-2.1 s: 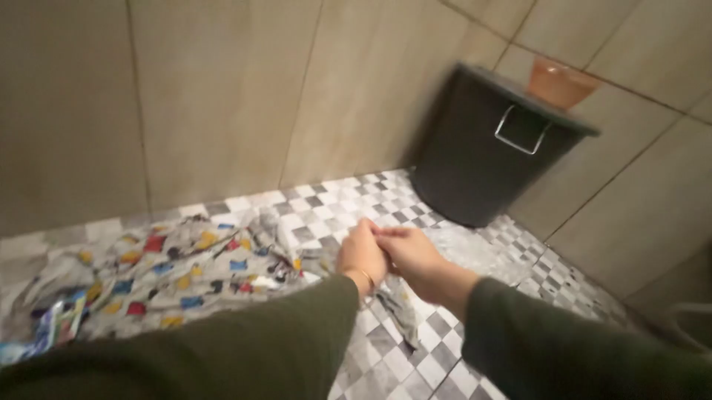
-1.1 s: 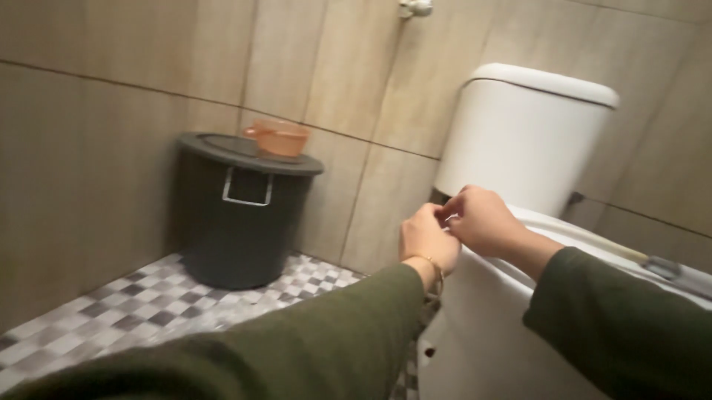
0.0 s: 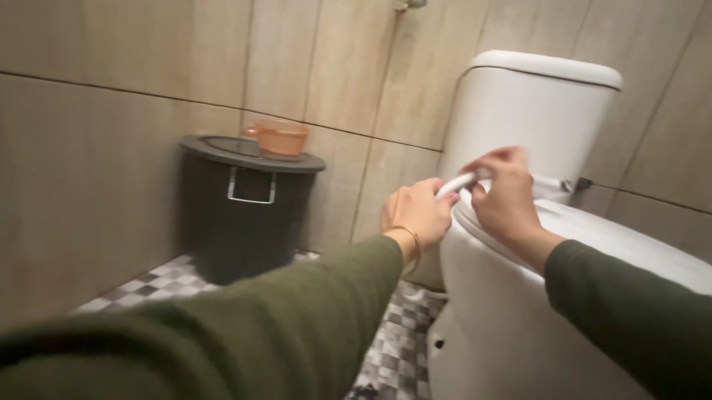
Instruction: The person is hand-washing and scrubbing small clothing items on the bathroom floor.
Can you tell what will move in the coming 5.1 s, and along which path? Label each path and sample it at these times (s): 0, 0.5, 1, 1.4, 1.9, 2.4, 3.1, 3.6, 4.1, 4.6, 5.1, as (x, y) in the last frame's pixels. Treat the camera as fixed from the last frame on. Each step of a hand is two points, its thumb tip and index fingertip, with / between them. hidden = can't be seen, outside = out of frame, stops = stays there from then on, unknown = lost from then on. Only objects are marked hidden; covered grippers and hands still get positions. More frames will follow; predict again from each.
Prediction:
white bidet sprayer with hose: (536, 184) (313, 173) (28, 336) (86, 363) outside outside outside outside outside outside outside
left hand: (458, 196)/(450, 196) (322, 323)/(319, 328) outside outside outside outside outside outside outside unknown
right hand: (478, 184)/(475, 172) (353, 140)/(319, 186) (19, 364)/(72, 379) (75, 355)/(98, 383) (87, 390)/outside outside outside outside outside unknown

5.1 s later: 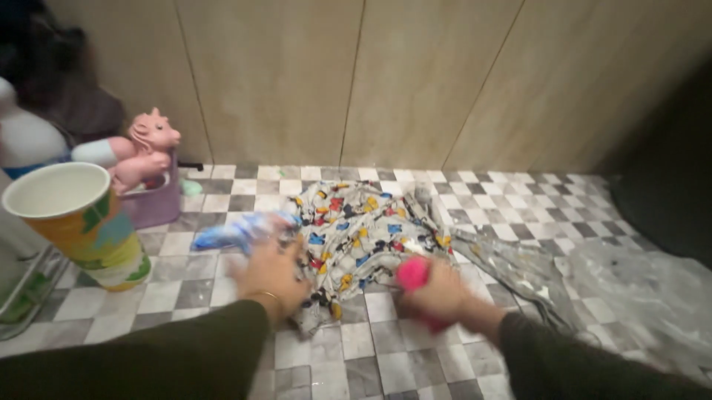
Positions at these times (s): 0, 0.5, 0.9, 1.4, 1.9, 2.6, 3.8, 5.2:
Mickey Mouse print garment: (356, 244) (360, 226) (361, 212) (383, 207) (369, 226) (370, 238) (325, 239) (341, 255)
blue detergent packet: (243, 231) (231, 187) stops
left hand: (313, 284)/(299, 240) (359, 284)/(337, 247) (371, 287)/(335, 218) (322, 258)/(318, 238) (303, 283)/(296, 275) (328, 274)/(307, 255) (312, 298)/(306, 284) (299, 294)/(288, 255)
right hand: (401, 301)/(416, 282) (435, 240)/(444, 239) (393, 213)/(393, 216) (330, 255)/(330, 243) (354, 276)/(344, 273) (402, 234)/(406, 228) (366, 236)/(362, 219) (316, 188)/(315, 196)

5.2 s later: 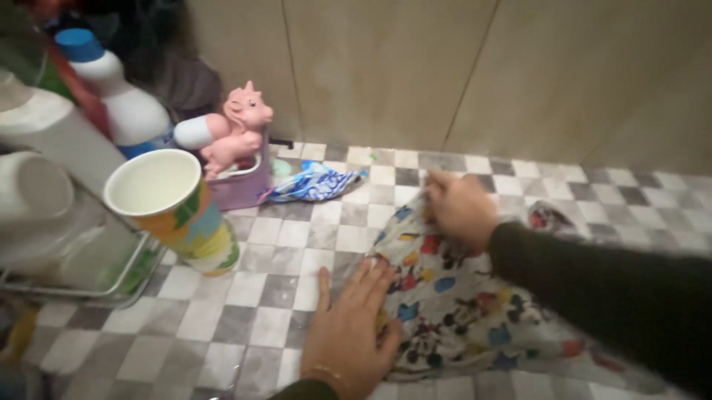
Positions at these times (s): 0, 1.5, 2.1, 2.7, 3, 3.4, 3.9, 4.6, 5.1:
Mickey Mouse print garment: (467, 298) (503, 269) (484, 277) (509, 268) (516, 275) (506, 288) (558, 297) (577, 293) (570, 340)
pink-bristled wooden scrub brush: hidden hidden hidden hidden hidden (528, 308) (592, 319) (702, 337) (692, 270)
left hand: (393, 324)/(384, 270) (388, 358)/(383, 306) (380, 345)/(381, 323) (365, 358)/(368, 350) (369, 360)/(369, 347) (443, 345)/(451, 295) (462, 322)/(450, 324) (515, 278)/(497, 263) (501, 263)/(466, 269)
right hand: (426, 185)/(422, 193) (488, 280)/(468, 270) (501, 266)/(500, 252) (373, 329)/(353, 297) (381, 308)/(369, 296) (533, 273)/(526, 263) (639, 329)/(630, 314) (695, 303)/(673, 310) (674, 234)/(688, 237)

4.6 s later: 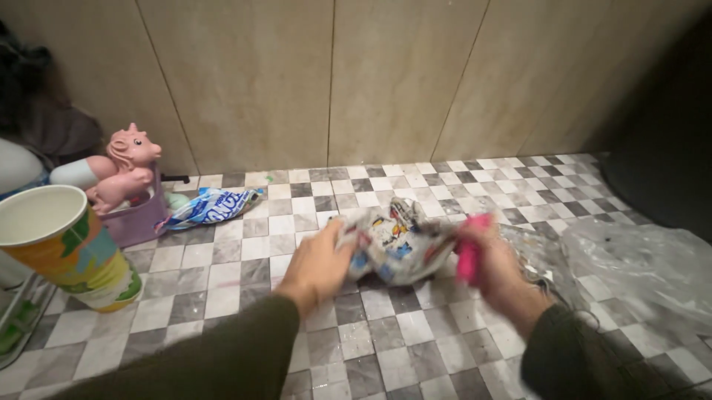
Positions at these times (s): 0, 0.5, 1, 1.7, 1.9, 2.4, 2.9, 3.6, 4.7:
Mickey Mouse print garment: (398, 242) (405, 277) (385, 273) (395, 269) (385, 279) (363, 279) (374, 284) (405, 258) (419, 243)
pink-bristled wooden scrub brush: (471, 250) (463, 212) hidden hidden hidden hidden (393, 249) (441, 216) hidden
left hand: (353, 240)/(345, 235) (345, 234)/(329, 247) (333, 292)/(328, 289) (316, 299)/(319, 296) (313, 304)/(312, 304) (301, 307)/(300, 302) (317, 268)/(295, 270) (366, 271)/(356, 253) (335, 276)/(329, 256)
right hand: (461, 230)/(457, 239) (447, 192)/(459, 193) (436, 249)/(434, 251) (353, 256)/(349, 249) (423, 221)/(425, 220) (382, 212)/(384, 226) (370, 227)/(379, 199) (421, 214)/(445, 204) (360, 274)/(359, 272)

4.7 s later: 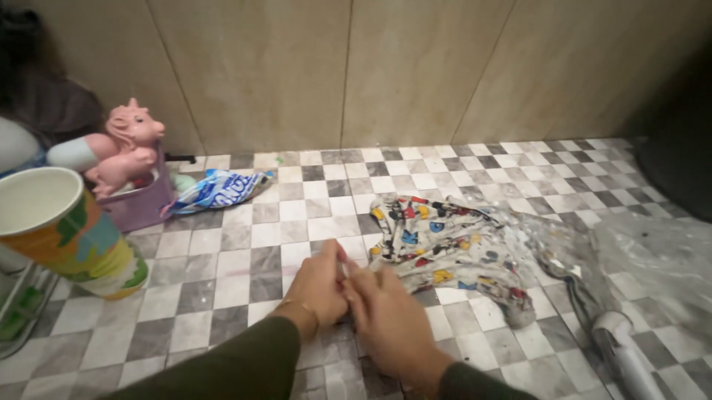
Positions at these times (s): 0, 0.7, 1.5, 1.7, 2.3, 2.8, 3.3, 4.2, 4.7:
Mickey Mouse print garment: (445, 250) (396, 260) (385, 276) (411, 269) (396, 287) (432, 292) (426, 309) (404, 276) (412, 230)
pink-bristled wooden scrub brush: hidden hidden hidden hidden (449, 241) (508, 260) (491, 280) (446, 331) (446, 331)
left hand: (347, 282)/(342, 259) (336, 236)/(333, 254) (322, 291)/(304, 265) (312, 306)/(304, 304) (317, 308)/(301, 307) (383, 275)/(392, 272) (378, 336)/(380, 326) (380, 265)/(366, 251) (389, 168)/(401, 180)
right hand: (376, 282)/(375, 277) (434, 275)/(436, 255) (425, 234)/(426, 224) (324, 278)/(320, 262) (450, 212)/(458, 210) (508, 227)/(505, 257) (479, 279)/(481, 275) (431, 289)/(440, 277) (409, 179)/(391, 191)

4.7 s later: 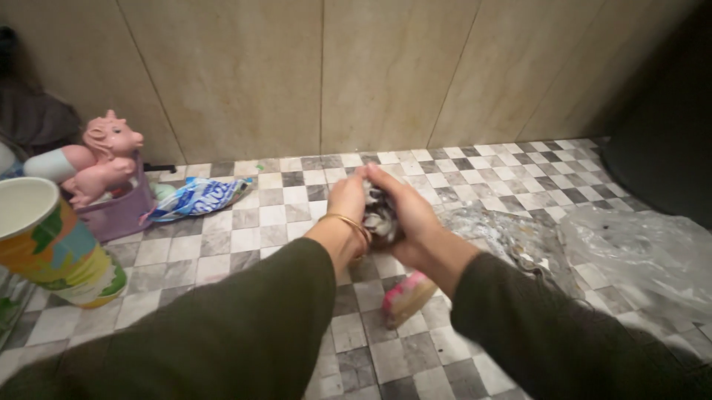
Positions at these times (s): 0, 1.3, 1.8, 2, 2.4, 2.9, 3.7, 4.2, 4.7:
Mickey Mouse print garment: (378, 217) (238, 204) (260, 207) stops
pink-bristled wooden scrub brush: (408, 298) (408, 298) (408, 298) (400, 304) (465, 308) (536, 313) hidden hidden hidden
small gray garment with dark trim: (514, 239) (489, 233) (444, 256) (448, 256) (440, 269) (420, 272) (401, 247) (384, 249) (418, 244)
left hand: (359, 164)/(372, 175) (250, 194)/(219, 226) (337, 235)/(342, 236) (365, 275)/(369, 267) (362, 284)/(368, 287) (332, 269)/(329, 254) (369, 306)/(371, 273) (350, 290)/(349, 264) (334, 288)/(339, 267)
right hand: (371, 169)/(358, 182) (429, 249)/(423, 247) (361, 264)/(359, 274) (394, 308)/(380, 285) (450, 307)/(458, 288) (513, 320)/(550, 295) (445, 241)/(460, 238) (400, 255)/(403, 242) (356, 252)/(354, 232)

